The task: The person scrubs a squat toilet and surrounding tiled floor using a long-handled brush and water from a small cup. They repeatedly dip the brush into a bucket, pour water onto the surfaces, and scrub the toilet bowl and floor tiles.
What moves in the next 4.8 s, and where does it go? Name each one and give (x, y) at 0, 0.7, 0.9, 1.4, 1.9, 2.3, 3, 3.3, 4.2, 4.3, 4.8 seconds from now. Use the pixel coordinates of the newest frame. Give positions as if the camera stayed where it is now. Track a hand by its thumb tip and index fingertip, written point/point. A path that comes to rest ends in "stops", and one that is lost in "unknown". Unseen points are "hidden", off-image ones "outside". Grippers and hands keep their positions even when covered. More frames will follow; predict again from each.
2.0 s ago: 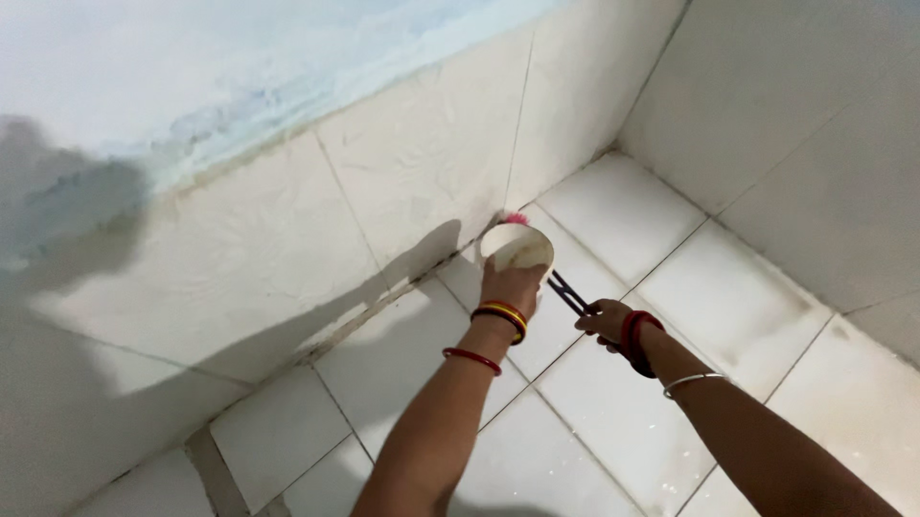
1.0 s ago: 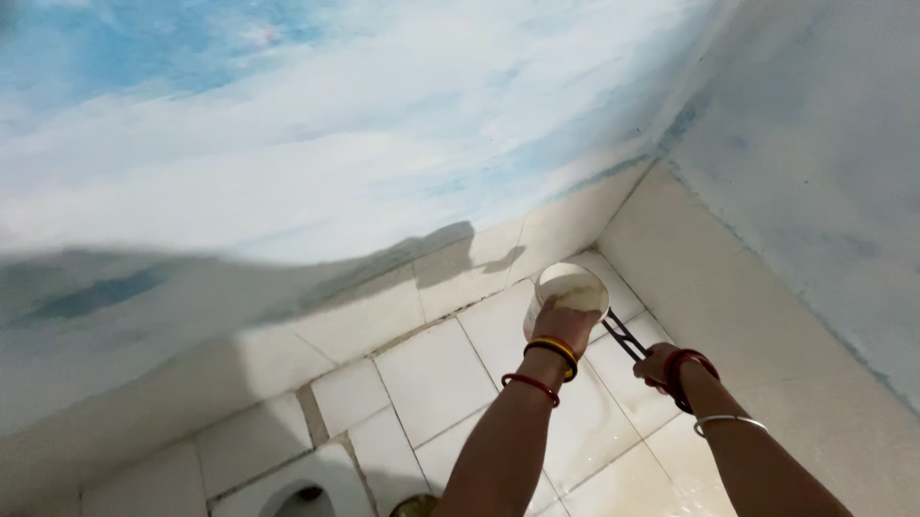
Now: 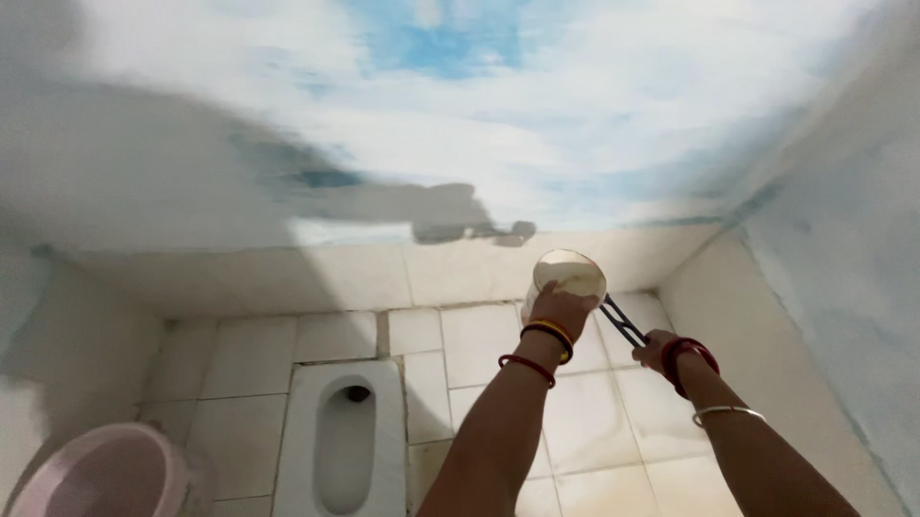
small white plastic cup: (566, 281) (428, 247) (414, 239) (356, 230) (204, 298) (97, 382) outside outside outside outside outside
long-handled brush with pink bristles: (615, 314) (488, 276) (476, 265) (432, 246) (317, 265) (237, 298) (133, 405) (118, 483) outside outside outside
left hand: (578, 309)/(594, 304) (451, 270)/(462, 261) (437, 261)/(448, 257) (383, 252)/(395, 245) (245, 303)/(247, 269) (156, 391)/(172, 359) outside/(60, 515) outside outside outside outside
right hand: (636, 356)/(644, 363) (517, 308)/(523, 306) (511, 298)/(517, 297) (467, 271)/(472, 269) (367, 291)/(369, 276) (301, 317)/(302, 295) (213, 381)/(196, 362) (198, 444)/(175, 425) outside outside outside

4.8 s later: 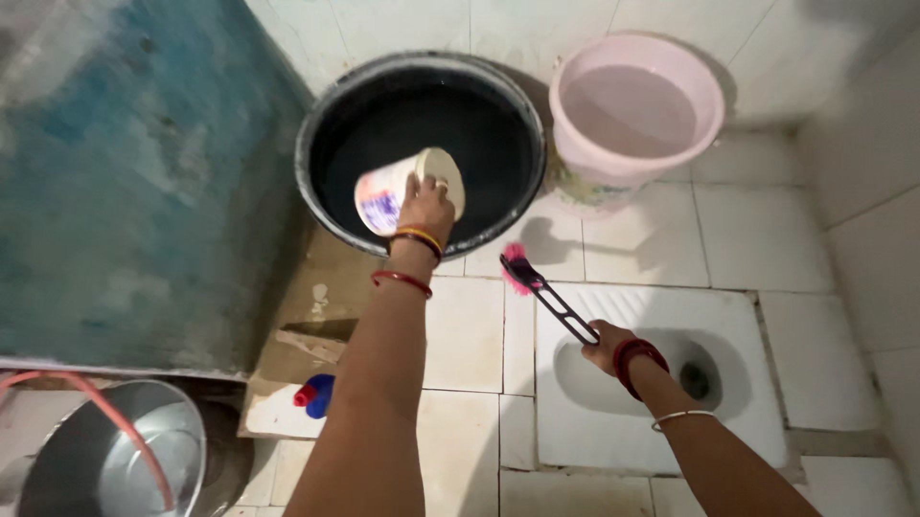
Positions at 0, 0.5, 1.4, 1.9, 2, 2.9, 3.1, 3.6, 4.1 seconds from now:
small white plastic cup: (407, 191) (387, 185) (430, 200) (429, 176) (434, 176) (500, 331) (520, 314) (527, 306) (522, 313)
long-handled brush with pink bristles: (555, 304) (542, 315) (538, 319) (537, 316) (537, 316) (545, 347) (600, 345) (563, 340) (641, 350)
left hand: (443, 209)/(444, 204) (429, 208)/(434, 198) (440, 218)/(444, 208) (441, 186)/(428, 174) (447, 190)/(433, 178) (525, 319)/(508, 299) (527, 329)/(514, 312) (530, 329)/(520, 318) (524, 341)/(514, 327)
right hand: (585, 349)/(593, 325) (576, 369)/(579, 339) (551, 362)/(567, 353) (551, 360)/(569, 350) (553, 358)/(570, 349) (560, 389)/(572, 367) (624, 398)/(634, 379) (595, 392)/(605, 369) (641, 392)/(657, 377)

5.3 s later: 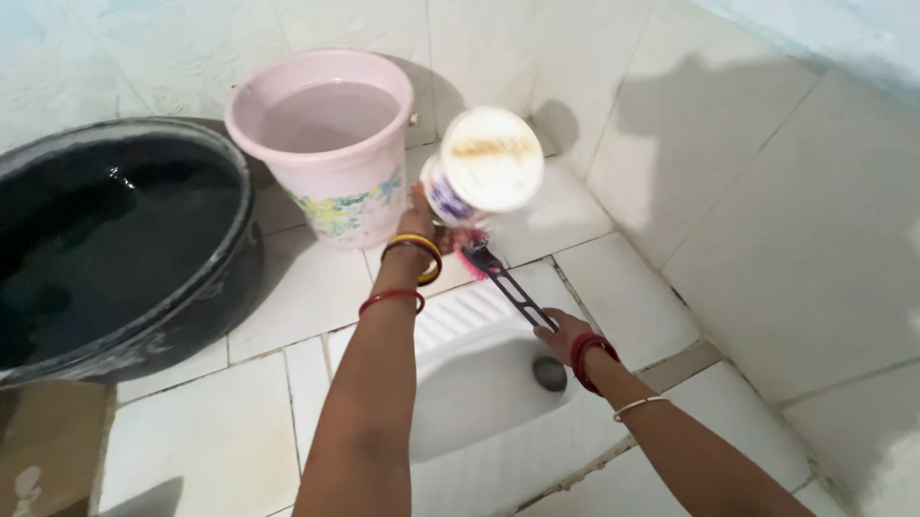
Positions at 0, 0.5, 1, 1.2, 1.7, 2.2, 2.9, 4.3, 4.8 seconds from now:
small white plastic cup: (482, 168) (513, 246) (511, 229) (496, 243) (475, 248) (378, 245) (137, 267) (149, 277) (318, 391)
long-handled brush with pink bristles: (513, 292) (576, 294) (534, 304) (636, 282) (573, 285) (409, 332) (349, 340) (355, 355) (393, 369)
left hand: (413, 188)/(450, 217) (495, 235)/(472, 253) (523, 251)/(498, 248) (509, 262)/(486, 258) (486, 274)/(462, 267) (400, 278)/(373, 272) (182, 289)/(147, 268) (140, 257)/(98, 265) (328, 403)/(300, 394)
right hand: (537, 332)/(545, 314) (597, 338)/(605, 320) (564, 334)/(567, 315) (627, 322)/(642, 310) (579, 327)/(587, 310) (437, 373)/(443, 344) (369, 380)/(383, 352) (371, 383)/(386, 367) (385, 372)/(390, 360)

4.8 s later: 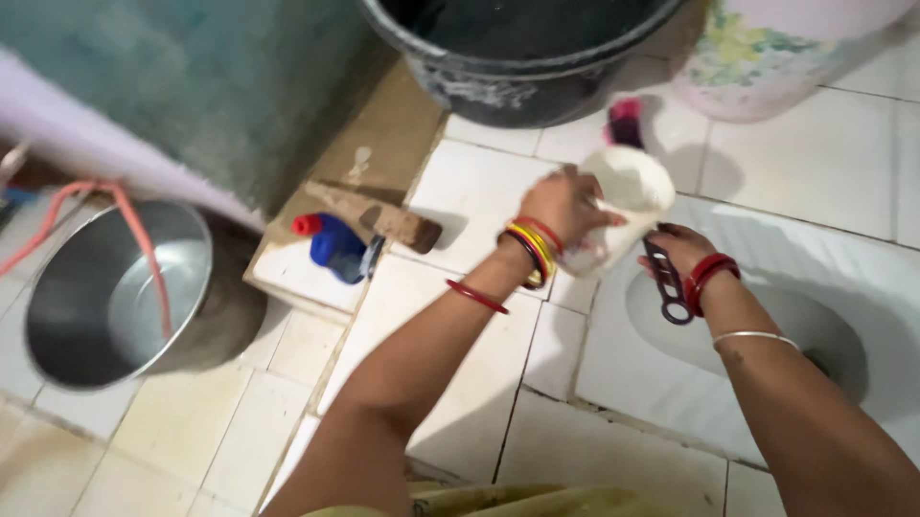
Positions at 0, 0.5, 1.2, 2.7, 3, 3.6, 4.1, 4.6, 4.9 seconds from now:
small white plastic cup: (615, 205) (588, 221) (636, 254) (632, 190) (627, 190) (566, 234) (566, 242) (565, 241) (535, 296)
long-handled brush with pink bristles: (654, 237) (645, 211) (677, 219) (916, 291) (682, 229) (675, 210) (638, 198) (627, 196) (512, 241)
left hand: (619, 222)/(595, 197) (599, 279)/(585, 252) (678, 246)/(659, 221) (646, 234)/(650, 201) (647, 231)/(644, 205) (586, 274)/(568, 271) (586, 284)/(576, 277) (588, 286)/(569, 276) (544, 339)/(530, 320)
right hand: (649, 235)/(653, 228) (641, 256)/(657, 252) (674, 271)/(692, 255) (824, 318)/(860, 307) (701, 292)/(720, 270) (687, 261)/(701, 243) (656, 250)/(668, 229) (646, 239)/(664, 235) (573, 319)/(581, 290)

